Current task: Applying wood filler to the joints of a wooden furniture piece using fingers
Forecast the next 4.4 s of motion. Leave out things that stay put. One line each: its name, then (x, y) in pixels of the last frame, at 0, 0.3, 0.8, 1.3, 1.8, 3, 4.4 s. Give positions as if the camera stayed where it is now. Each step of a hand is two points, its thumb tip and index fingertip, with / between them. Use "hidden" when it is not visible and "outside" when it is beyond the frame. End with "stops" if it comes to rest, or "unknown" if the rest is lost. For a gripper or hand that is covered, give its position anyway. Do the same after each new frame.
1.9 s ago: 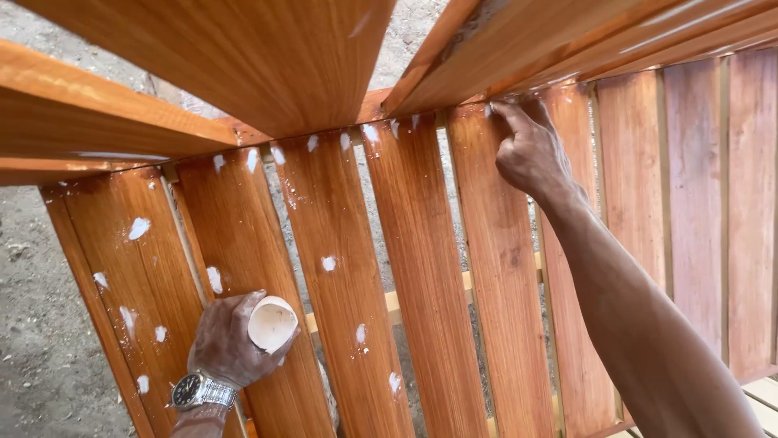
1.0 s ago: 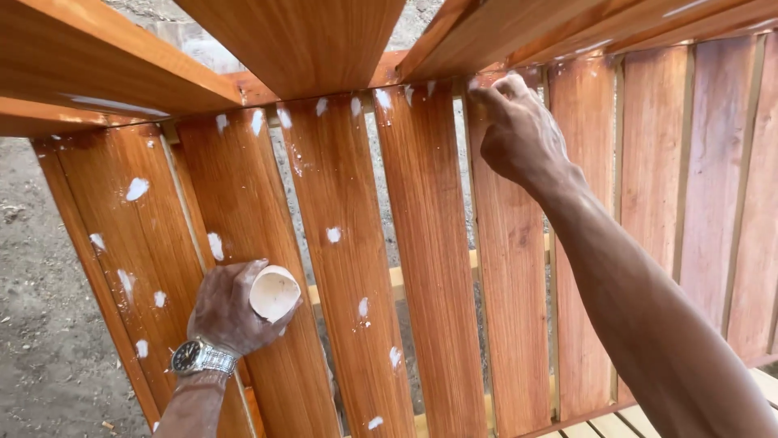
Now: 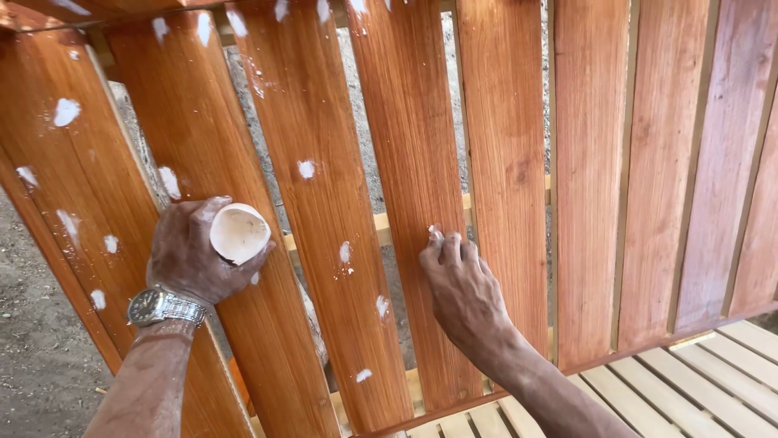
small white cup of wood filler: (239, 234) (241, 230) (238, 220) (232, 223) (230, 223) (223, 227) (176, 235)
left hand: (267, 231)/(226, 194) (269, 233)/(227, 193) (269, 226)/(225, 182) (266, 230)/(220, 184) (260, 228)/(214, 186) (259, 232)/(208, 190) (208, 230)/(150, 199)
right hand: (451, 274)/(438, 241) (452, 265)/(432, 229) (532, 224)/(520, 180) (502, 231)/(480, 202) (522, 233)/(500, 205) (547, 232)/(526, 199) (360, 294)/(355, 259)

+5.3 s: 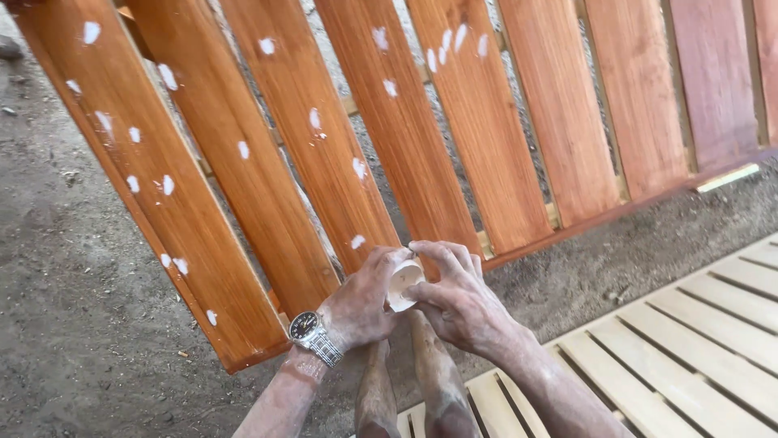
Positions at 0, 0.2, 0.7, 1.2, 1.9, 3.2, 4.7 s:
small white cup of wood filler: (405, 285) (435, 298) (495, 269) (385, 189) (360, 186) (358, 185) (345, 269)
left hand: (410, 301)/(408, 251) (433, 322)/(436, 270) (509, 290)/(494, 244) (416, 182)/(369, 164) (383, 177)/(344, 165) (381, 175)/(342, 163) (373, 256)/(329, 251)
right hand: (411, 305)/(411, 301) (449, 317)/(449, 318) (521, 284)/(532, 271) (554, 148)/(552, 127) (540, 173)/(536, 163) (530, 234)/(513, 215) (481, 334)/(468, 310)

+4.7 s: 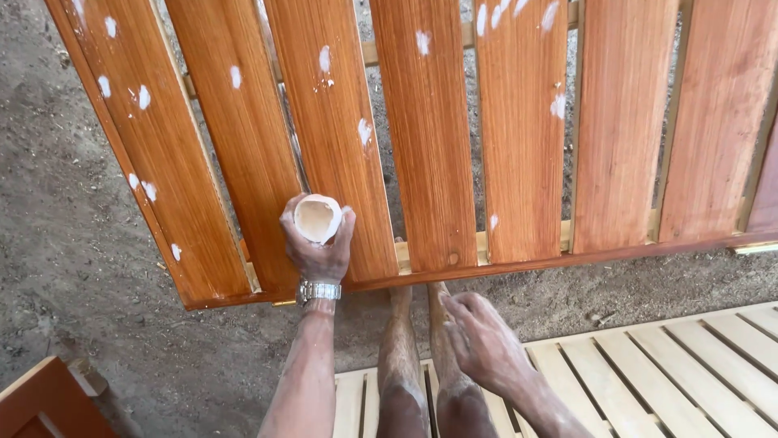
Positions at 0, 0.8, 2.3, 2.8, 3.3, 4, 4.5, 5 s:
small white cup of wood filler: (317, 219) (319, 210) (437, 169) (439, 166) (432, 166) (432, 167) (438, 161) (439, 157)
left hand: (351, 213)/(304, 196) (353, 205)/(310, 187) (476, 168)/(426, 141) (475, 166)/(427, 140) (470, 167)/(421, 142) (465, 166)/(420, 140) (468, 158)/(426, 133) (469, 159)/(426, 128)
right hand: (448, 323)/(444, 295) (401, 296)/(395, 253) (612, 267)/(617, 240) (655, 256)/(667, 235) (605, 259)/(643, 227) (620, 211)/(621, 185) (630, 177)/(631, 145) outside

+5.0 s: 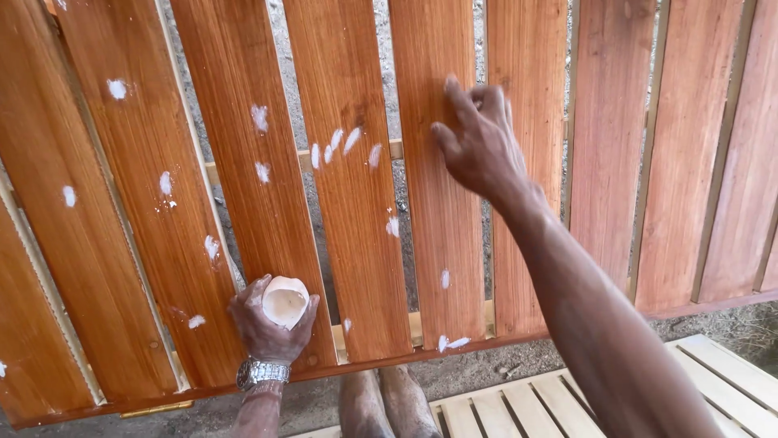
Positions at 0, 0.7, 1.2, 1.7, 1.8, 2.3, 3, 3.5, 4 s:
small white cup of wood filler: (284, 302) (296, 295) (297, 299) (219, 91) (221, 87) (233, 91) (202, 104) (192, 99) (215, 114)
left hand: (318, 296)/(268, 276) (328, 291)/(278, 269) (329, 285)/(278, 265) (260, 83)/(195, 63) (260, 78)/(193, 57) (271, 82)/(208, 61) (232, 97)/(175, 74) (177, 92)/(177, 89) (206, 128)/(188, 96)
right hand: (440, 124)/(448, 76) (430, 148)/(423, 125) (457, 60)/(451, 39) outside outside outside (213, 74)/(196, 82) (197, 127)/(180, 115) (202, 133)/(202, 131)

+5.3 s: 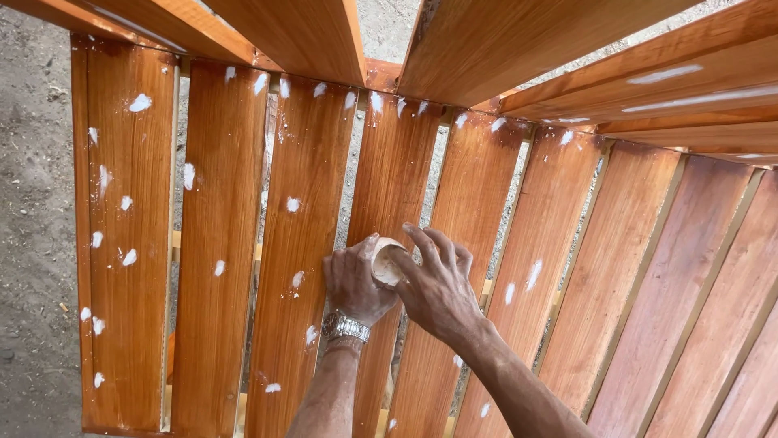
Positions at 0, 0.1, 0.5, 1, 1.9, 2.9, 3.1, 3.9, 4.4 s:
small white cup of wood filler: (388, 263) (388, 261) (383, 256) (386, 252) (397, 253) (398, 251) (399, 251) (404, 253) (412, 249)
left hand: (402, 266)/(376, 235) (404, 264)/(376, 233) (403, 262)/(368, 227) (378, 259)/(377, 227) (407, 258)/(383, 226) (420, 263)/(382, 223) (420, 262)/(384, 222) (428, 265)/(391, 228) (441, 266)/(399, 225)
right hand: (404, 278)/(396, 259) (405, 278)/(398, 265) (395, 280)/(391, 257) (399, 263)/(396, 264) (560, 207)/(557, 184) (603, 175)/(583, 133) (607, 180)/(588, 132) (677, 250)/(679, 214) (740, 157)/(724, 133)

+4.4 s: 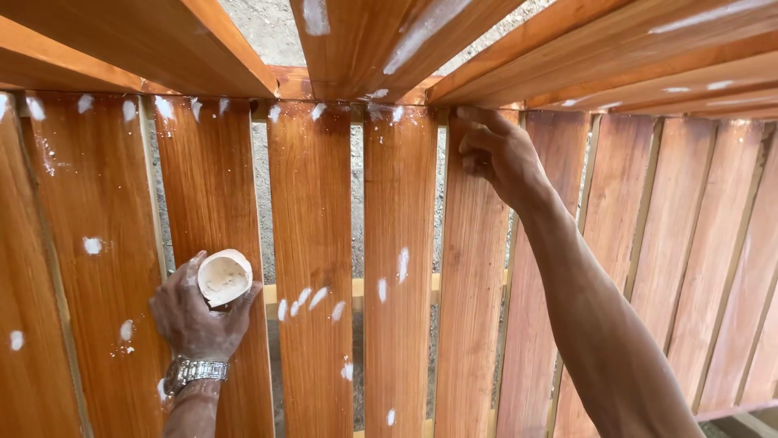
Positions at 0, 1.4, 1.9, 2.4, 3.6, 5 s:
small white cup of wood filler: (224, 277) (232, 277) (229, 279) (229, 282) (222, 281) (460, 377)
left hand: (262, 287)/(203, 255) (265, 285)/(208, 257) (265, 287)/(207, 257) (264, 290)/(205, 260) (258, 295)/(195, 259) (474, 396)/(458, 355)
right hand: (470, 130)/(458, 112) (483, 149)/(472, 120) (510, 151)/(516, 119) (512, 159)/(510, 130) (516, 169)/(505, 140) (474, 407)/(488, 400)

